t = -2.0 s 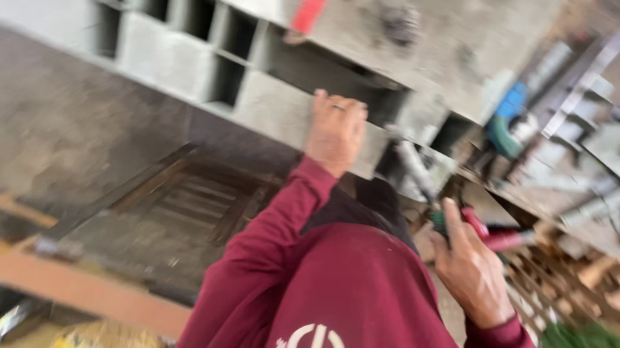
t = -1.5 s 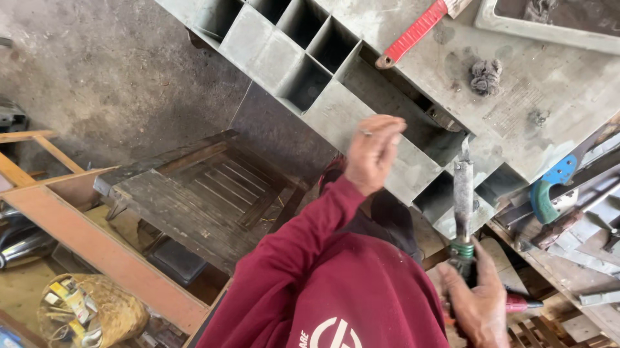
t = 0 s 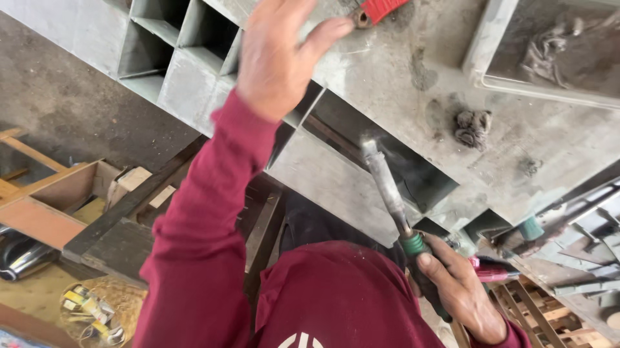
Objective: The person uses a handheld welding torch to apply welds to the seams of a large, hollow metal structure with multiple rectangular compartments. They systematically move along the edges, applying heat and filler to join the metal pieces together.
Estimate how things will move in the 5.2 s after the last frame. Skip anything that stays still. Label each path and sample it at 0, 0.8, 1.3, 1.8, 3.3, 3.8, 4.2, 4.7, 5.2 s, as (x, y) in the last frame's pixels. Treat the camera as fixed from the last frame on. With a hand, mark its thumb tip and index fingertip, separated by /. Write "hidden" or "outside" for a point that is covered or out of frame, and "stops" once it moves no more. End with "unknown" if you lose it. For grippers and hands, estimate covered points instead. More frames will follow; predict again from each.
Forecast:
green-handled soldering iron: (406, 232) (373, 202) (383, 188) (386, 192) (362, 185) (363, 189) (362, 188) stops
left hand: (341, 35)/outside (287, 128)/(278, 110) (293, 132)/(283, 110) (294, 125)/(277, 101) (285, 125)/(272, 103) (282, 125)/(267, 103) stops
right hand: (422, 255)/(406, 237) (401, 201)/(367, 219) (410, 183)/(375, 210) (406, 197)/(381, 223) (376, 190)/(364, 220) (380, 197)/(371, 226) (375, 192)/(367, 224) stops

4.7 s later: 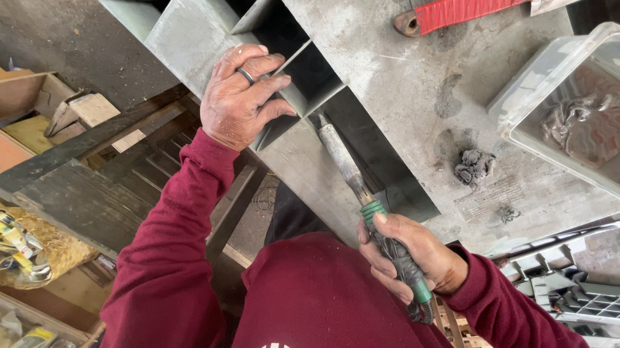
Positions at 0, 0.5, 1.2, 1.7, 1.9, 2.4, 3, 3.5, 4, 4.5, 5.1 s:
green-handled soldering iron: (368, 202) (367, 200) (375, 201) (367, 204) (371, 201) (371, 202) (371, 202) (366, 213) (360, 213) stops
left hand: (295, 111)/(284, 80) (292, 110)/(283, 81) (291, 111)/(280, 84) (283, 96)/(276, 91) (278, 94)/(273, 93) stops
right hand: (381, 210)/(365, 241) (382, 208)/(366, 238) (395, 209)/(374, 237) (386, 209)/(367, 239) (388, 207)/(373, 239) (388, 208)/(372, 239) (389, 207)/(373, 238) (380, 225)/(364, 245) (373, 220)/(354, 246) (369, 220)/(354, 248) (371, 216)/(358, 246)

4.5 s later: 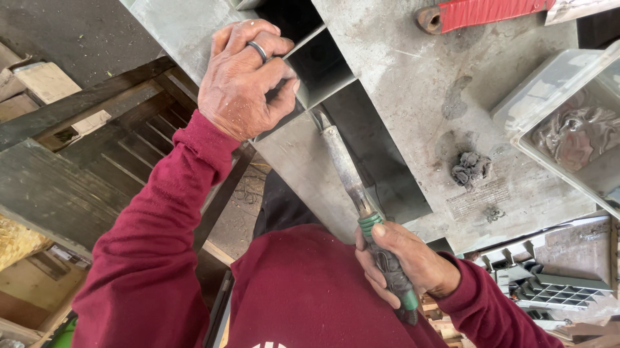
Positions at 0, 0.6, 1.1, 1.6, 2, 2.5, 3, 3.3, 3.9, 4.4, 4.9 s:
left hand: (288, 80)/(280, 81) (287, 79)/(279, 81) (286, 81)/(277, 81) (285, 80)/(277, 80) (283, 78)/(276, 78) (282, 80)/(277, 78) (249, 148)/(309, 79) (254, 118)/(307, 88) (252, 154)/(318, 74) (255, 143)/(305, 71) (252, 145)/(306, 66)
right hand: (380, 222)/(360, 249) (381, 217)/(365, 247) (381, 219)/(364, 240) (379, 227)/(363, 246) (369, 230)/(356, 254) (369, 228)/(356, 252) (379, 226)/(351, 230) (386, 223)/(355, 224) (378, 219)/(348, 223) (381, 223)/(348, 228) (368, 228)/(342, 228)

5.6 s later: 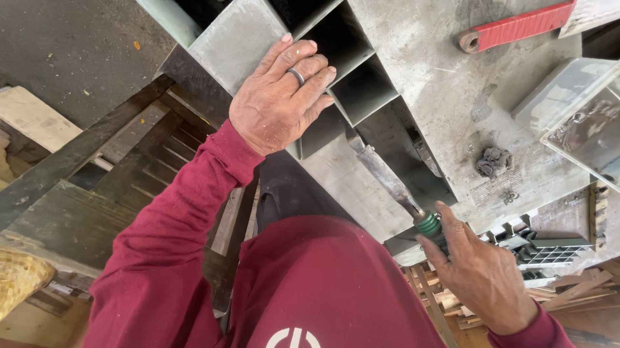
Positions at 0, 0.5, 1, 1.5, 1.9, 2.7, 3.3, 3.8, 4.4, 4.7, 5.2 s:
green-handled soldering iron: (418, 215) (413, 210) (411, 221) (396, 221) (405, 214) (431, 194) (447, 169) (443, 134) (443, 131) (448, 137) (476, 138)
left hand: (328, 99)/(331, 70) (328, 96)/(330, 68) (329, 92)/(328, 66) (326, 93)/(329, 66) (325, 94)/(327, 67) (321, 86)/(324, 60) (319, 86)/(321, 58) (319, 84)/(322, 56) (324, 97)/(323, 59) (321, 110)/(319, 69) (327, 109)/(335, 68)
right hand: (424, 244)/(444, 202) (413, 233)/(429, 195) (424, 247)/(396, 230) (420, 234)/(382, 237) (424, 235)/(394, 230) (448, 241)/(453, 185) (486, 221)/(472, 169) (511, 175)/(459, 137) (516, 165)/(452, 148) (516, 172)/(455, 151) (540, 165)/(476, 132)

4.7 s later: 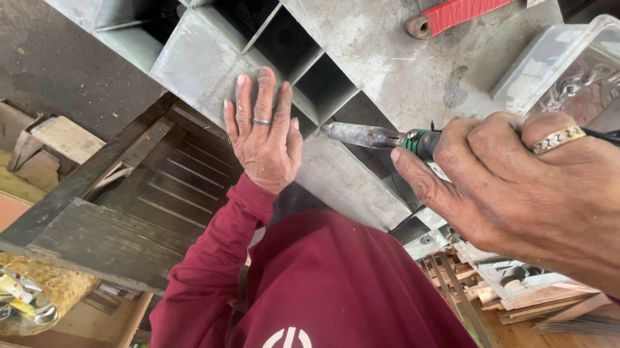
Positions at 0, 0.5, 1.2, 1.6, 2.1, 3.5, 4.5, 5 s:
green-handled soldering iron: (405, 140) (416, 145) (446, 174) (421, 160) (429, 171) (408, 190) (400, 174) (358, 223)
left hand: (294, 118)/(285, 80) (300, 117)/(299, 78) (297, 99)/(299, 66) (300, 99)/(302, 67) (299, 98)/(298, 65) (290, 100)/(293, 66) (287, 100)/(287, 69) (151, 256)/(110, 262)
right hand: (474, 171)/(412, 153) (481, 167)/(414, 139) (470, 211)/(467, 172) (444, 195)/(440, 160) (458, 208)/(454, 163) (429, 215)/(405, 201) (412, 205)/(390, 181) (359, 259)/(351, 220)

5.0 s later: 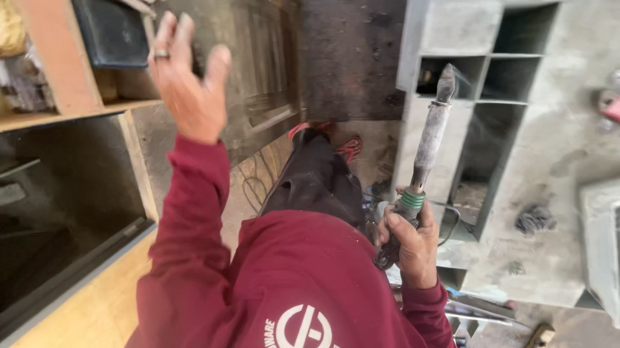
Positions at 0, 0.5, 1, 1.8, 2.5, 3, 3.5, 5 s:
green-handled soldering iron: (415, 189) (323, 187) (327, 186) (311, 173) (245, 156) (260, 139) (319, 136) (560, 153)
dark wooden chair: (276, 63) (282, 111) (280, 129) (268, 124) (171, 107) (122, 75) (122, 75) hidden
left hand: (229, 58)/(189, 22) (214, 114)/(238, 99) (240, 161)/(269, 165) (221, 130)/(251, 139) (66, 73)/(104, 65) outside/(12, 65) (264, 106)/(263, 64) outside
right hand: (392, 216)/(402, 187) (306, 210)/(315, 184) (311, 207)/(322, 190) (297, 191)/(310, 175) (233, 178)/(239, 166) (246, 160)/(256, 144) (295, 153)/(310, 136) (565, 149)/(539, 146)

